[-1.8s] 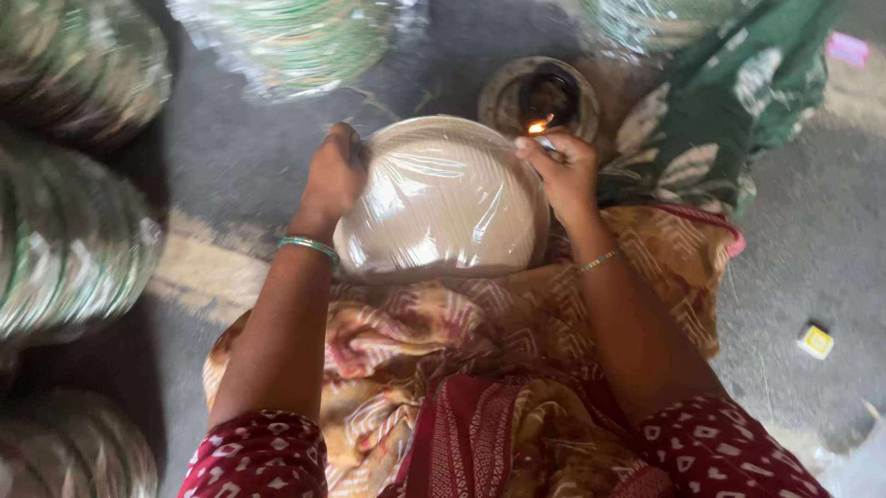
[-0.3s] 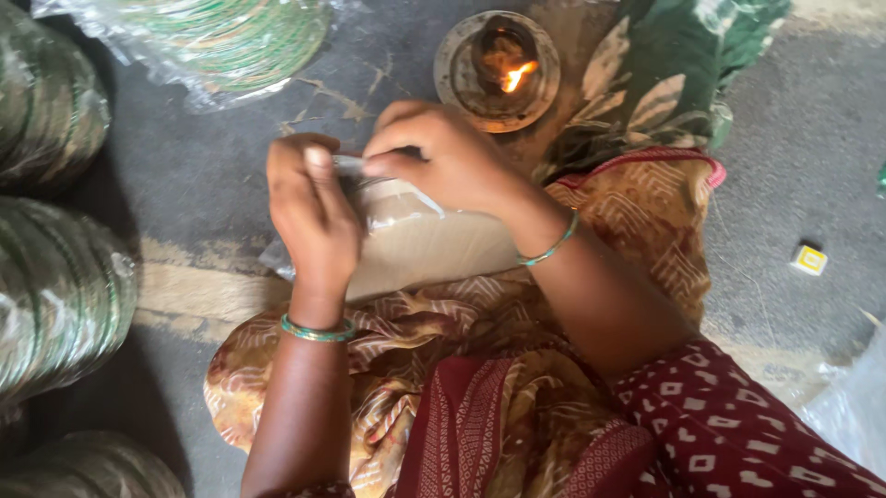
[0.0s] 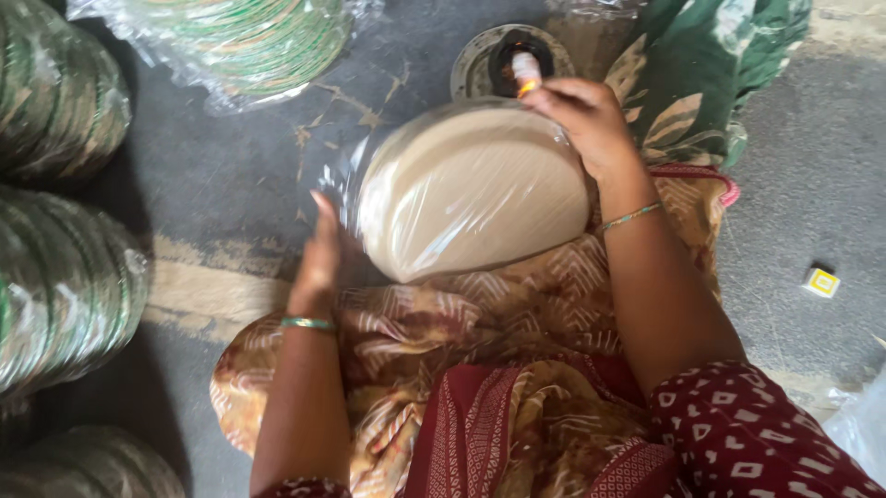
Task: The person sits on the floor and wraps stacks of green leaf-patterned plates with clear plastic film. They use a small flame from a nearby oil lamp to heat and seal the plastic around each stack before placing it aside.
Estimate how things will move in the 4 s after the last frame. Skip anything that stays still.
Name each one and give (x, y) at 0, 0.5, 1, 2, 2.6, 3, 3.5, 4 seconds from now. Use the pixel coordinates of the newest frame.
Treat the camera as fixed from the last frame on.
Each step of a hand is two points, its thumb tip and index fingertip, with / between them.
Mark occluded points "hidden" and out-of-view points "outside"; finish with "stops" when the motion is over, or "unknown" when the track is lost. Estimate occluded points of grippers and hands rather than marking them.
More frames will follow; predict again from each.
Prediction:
plastic-wrapped stack of green leaf-patterned plates: (471, 191) (459, 177) (424, 198) (406, 159) (445, 242) (359, 96) (439, 180) (449, 180)
left hand: (324, 192)/(360, 209) (397, 214)/(355, 191) (361, 251)/(300, 183) (350, 258)/(356, 253) (177, 259)/(144, 262) (240, 189)/(228, 169) (345, 126)/(342, 126) (350, 118)/(346, 119)
right hand: (534, 99)/(527, 95) (540, 108)/(536, 113) (542, 166)/(517, 128) (502, 235)/(505, 228) (573, 84)/(563, 78) (520, 130)/(507, 135) (535, 110)/(526, 104) (539, 103)/(549, 96)

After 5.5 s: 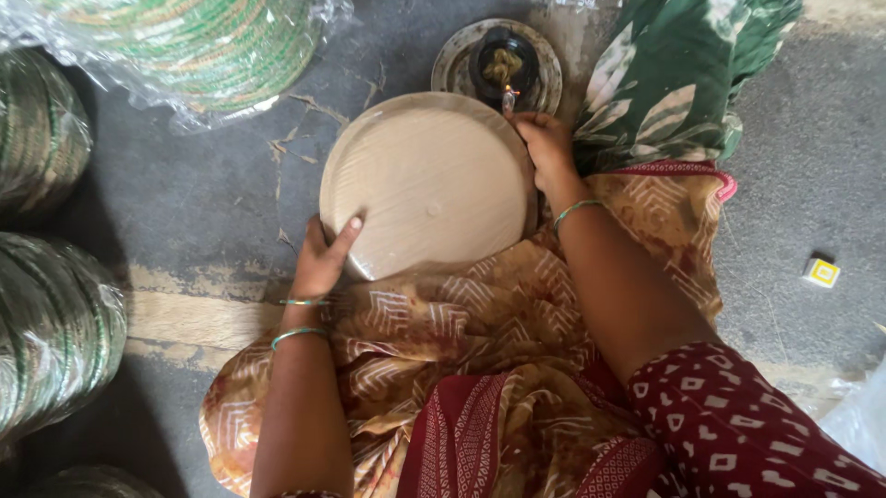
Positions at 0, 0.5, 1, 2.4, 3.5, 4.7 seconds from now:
plastic-wrapped stack of green leaf-patterned plates: (429, 185) (381, 233) (123, 315) (53, 223) (104, 258) (104, 258)
left hand: (357, 220)/(334, 211) (320, 262)/(285, 206) (318, 298)/(262, 272) outside unknown
right hand: (513, 118)/(512, 121) (503, 192)/(483, 154) (442, 192)/(437, 161) (267, 238)/(277, 250) (454, 193)/(440, 145) (474, 205)/(489, 194)

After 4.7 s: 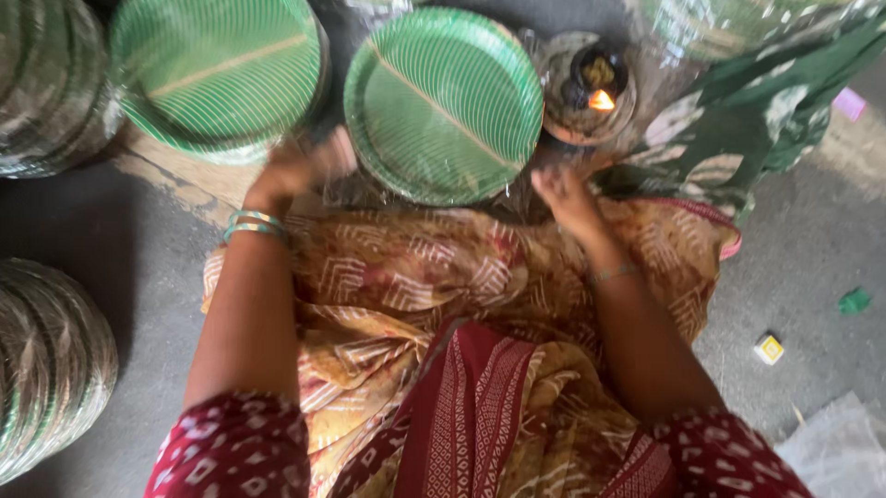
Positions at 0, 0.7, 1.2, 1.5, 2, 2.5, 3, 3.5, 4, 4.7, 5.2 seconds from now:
plastic-wrapped stack of green leaf-patterned plates: (443, 107) (445, 97) (445, 88) (532, 245) (481, 141) outside (475, 143) (481, 141) (483, 142) (516, 147) (482, 153)
left hand: (346, 142)/(308, 126) (386, 154)/(387, 165) (381, 156)/(376, 162) (259, 178)/(253, 174) (294, 107)/(288, 94) (304, 42)/(303, 23) (429, 39)/(422, 43) (441, 25)/(433, 30) (440, 21)/(451, 22) (375, 68)/(371, 73) (426, 144)/(393, 122)
right hand: (532, 180)/(542, 177) (515, 168)/(512, 184) (540, 158)/(532, 154) (694, 191)/(669, 172) (664, 150)/(647, 155) (559, 122)/(547, 131) (582, 112)/(578, 102) (586, 99)/(599, 99) (548, 150)/(550, 110) (585, 70)/(582, 62) (575, 115)/(569, 116)

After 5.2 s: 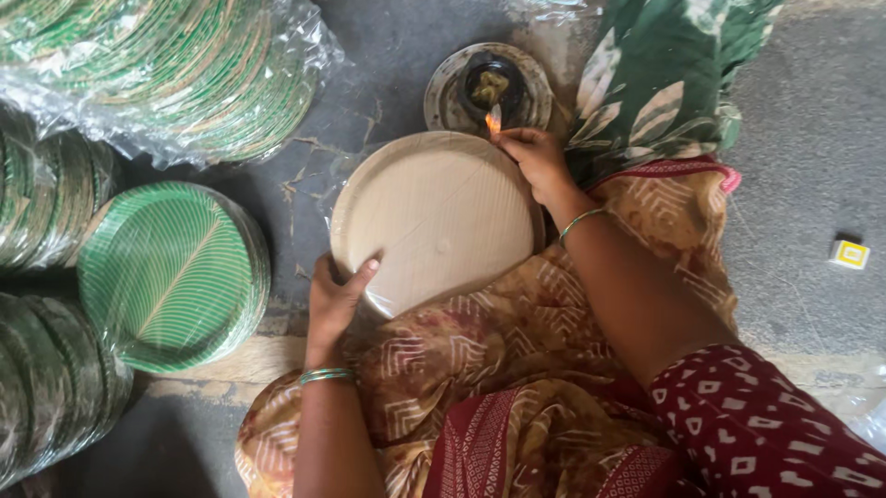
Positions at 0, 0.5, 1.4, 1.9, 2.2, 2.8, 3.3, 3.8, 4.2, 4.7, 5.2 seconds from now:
plastic-wrapped stack of green leaf-patterned plates: (435, 224) (411, 235) (384, 186) (419, 237) (392, 70) (424, 214) (436, 203) (391, 239) (420, 272) (447, 212) (435, 201)
left hand: (373, 259)/(347, 250) (349, 259)/(313, 240) (344, 296)/(344, 292) (229, 321)/(224, 318) (232, 246)/(217, 224) (312, 195)/(308, 194) (335, 165)/(328, 170) (272, 196)/(283, 181) (385, 186)/(374, 184) (330, 237)/(326, 227) (361, 235)/(340, 225)
right hand: (499, 139)/(496, 141) (489, 165)/(489, 156) (482, 228)/(488, 228) (544, 150)/(570, 171) (479, 134)/(485, 152) (495, 135)/(489, 132) (511, 119)/(527, 114) (451, 195)/(439, 180) (408, 211)/(404, 200) (495, 123)/(495, 122) (498, 115)/(499, 118)

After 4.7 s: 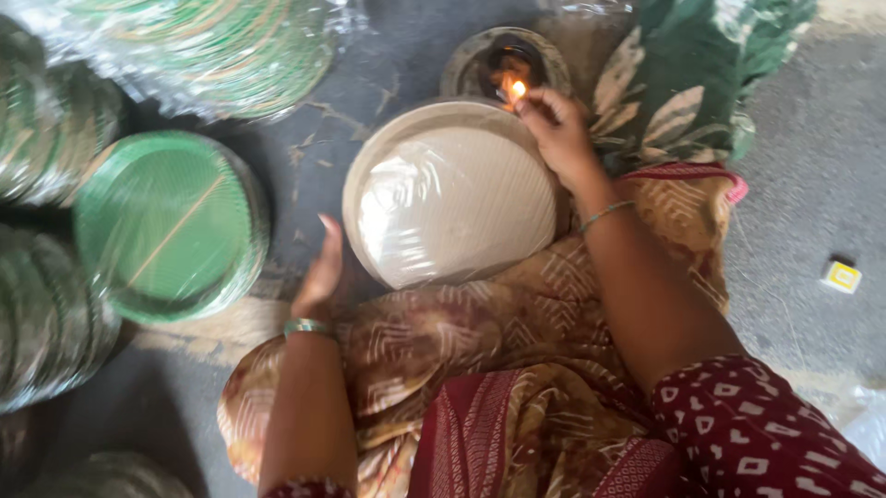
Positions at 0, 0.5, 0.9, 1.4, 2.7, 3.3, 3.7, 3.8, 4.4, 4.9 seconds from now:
plastic-wrapped stack of green leaf-patterned plates: (451, 195) (443, 180) (401, 204) (122, 231) (104, 247) stops
plastic-wrapped stack of green leaf-patterned plates: hidden hidden hidden hidden outside (357, 165) (379, 178) (381, 178) (373, 179) (432, 270)
left hand: (332, 208)/(327, 197) (365, 209)/(342, 197) (327, 226)/(292, 177) (239, 280)/(229, 250) outside (235, 248)/(225, 243) (343, 275)/(285, 265) (339, 248)/(284, 261) (351, 260)/(363, 273) (179, 309)/(160, 312)
right hand: (514, 109)/(513, 107) (514, 102)/(515, 105) (505, 169)/(494, 146) (450, 185)/(443, 175) (437, 160)/(424, 108) (493, 121)/(496, 122) (478, 200)/(495, 178) (461, 198)/(490, 164) (476, 187)/(482, 201) (534, 132)/(540, 129)

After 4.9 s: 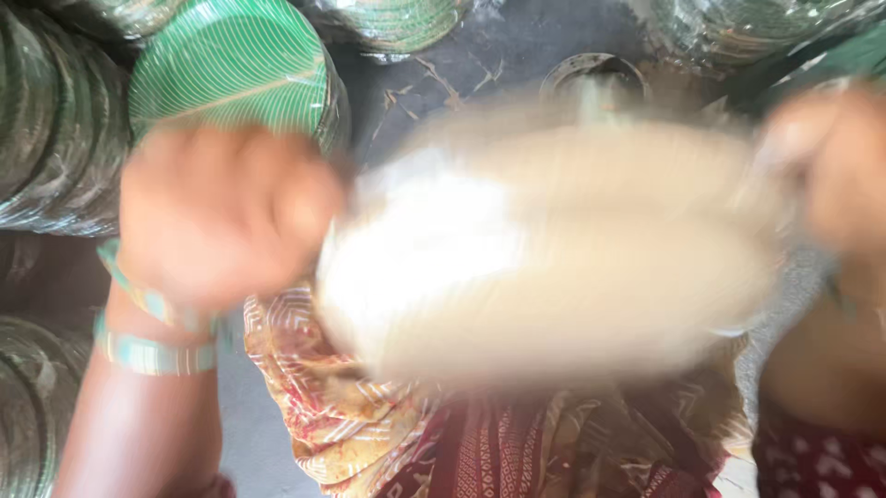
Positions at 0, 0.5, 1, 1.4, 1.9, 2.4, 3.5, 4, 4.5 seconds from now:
plastic-wrapped stack of green leaf-patterned plates: (547, 242) (460, 166) (496, 182) (508, 180) (502, 185) (494, 203) (502, 183) (479, 184) (458, 138)
left hand: (321, 178)/(308, 172) (377, 108)/(373, 95) (447, 92)/(444, 94) (464, 82)/(460, 86) (452, 97)/(464, 92) (479, 130)/(480, 121) (453, 191)/(422, 171) (420, 198)/(387, 134) (420, 234)/(387, 170)
right hand: (684, 156)/(686, 156) (579, 152)/(572, 160) (591, 145)/(589, 137) (608, 134)/(627, 134) (586, 174)/(568, 147) (531, 151)/(532, 129) (599, 145)/(597, 151) (592, 185)/(602, 161) (536, 194)/(534, 181)

